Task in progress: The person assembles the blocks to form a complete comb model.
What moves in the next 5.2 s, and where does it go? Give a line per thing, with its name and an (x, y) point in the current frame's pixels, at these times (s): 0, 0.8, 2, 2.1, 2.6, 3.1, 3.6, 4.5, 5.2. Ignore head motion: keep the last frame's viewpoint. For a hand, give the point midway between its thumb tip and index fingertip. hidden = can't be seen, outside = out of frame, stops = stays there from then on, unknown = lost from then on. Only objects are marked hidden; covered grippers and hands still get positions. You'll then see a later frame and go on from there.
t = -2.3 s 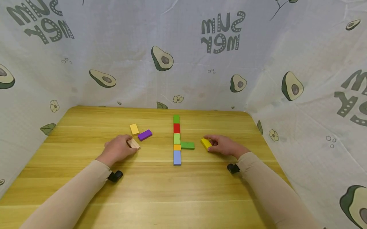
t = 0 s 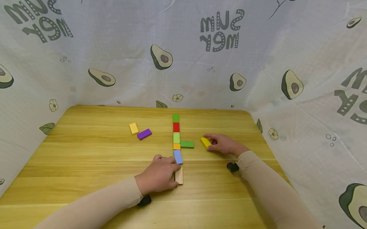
left hand: (186, 177) (186, 174) (186, 175) (186, 174) (185, 171) (185, 170) (184, 165) (184, 161) unknown

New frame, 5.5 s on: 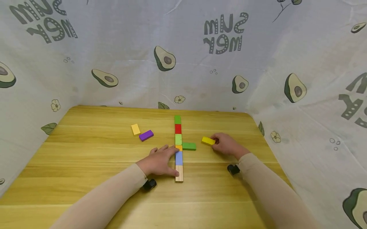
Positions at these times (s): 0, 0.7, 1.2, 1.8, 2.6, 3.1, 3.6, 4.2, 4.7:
bright yellow block: (208, 141) (201, 121) (192, 117) (187, 118) stops
right hand: (219, 144) (211, 122) (203, 117) (196, 118) (196, 118) (195, 118) (198, 118) (201, 140) (200, 148)

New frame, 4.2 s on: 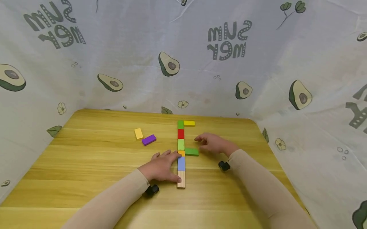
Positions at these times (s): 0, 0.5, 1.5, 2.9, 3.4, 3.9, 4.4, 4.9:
green block: (192, 151) (192, 152) (192, 152) (194, 131) (191, 130) stops
right hand: (204, 145) (203, 153) (202, 153) (205, 132) (202, 131) stops

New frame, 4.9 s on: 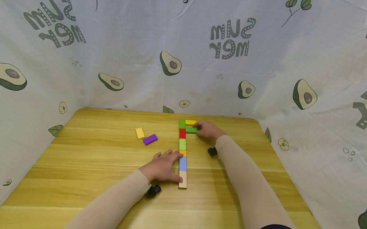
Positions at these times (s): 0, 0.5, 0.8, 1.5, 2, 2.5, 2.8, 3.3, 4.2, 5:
purple block: (150, 139) (150, 139) (150, 139) (150, 139) (150, 139) (152, 139) (151, 139) (151, 139) (188, 136) (193, 138)
left hand: (190, 168) (190, 168) (190, 168) (190, 167) (190, 166) (160, 142) (154, 142) (153, 142) (189, 136) (196, 138)

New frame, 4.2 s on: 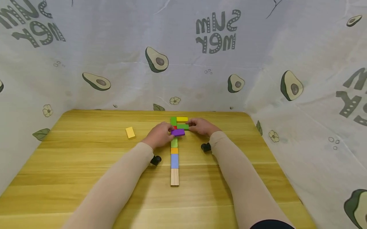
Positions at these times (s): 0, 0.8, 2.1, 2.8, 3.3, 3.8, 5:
left hand: (180, 134) (187, 135) (186, 137) (186, 138) (186, 138) (183, 135) (132, 134)

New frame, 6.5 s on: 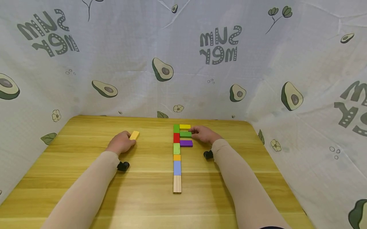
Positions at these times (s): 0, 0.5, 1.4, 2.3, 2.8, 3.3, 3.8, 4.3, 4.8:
pale orange-yellow block: (134, 136) (135, 136) (135, 136) (135, 136) (135, 136) (135, 136) (136, 134) (148, 134) (161, 136)
left hand: (138, 140) (137, 142) (137, 142) (137, 142) (137, 142) (138, 142) (139, 138) (150, 138) (163, 139)

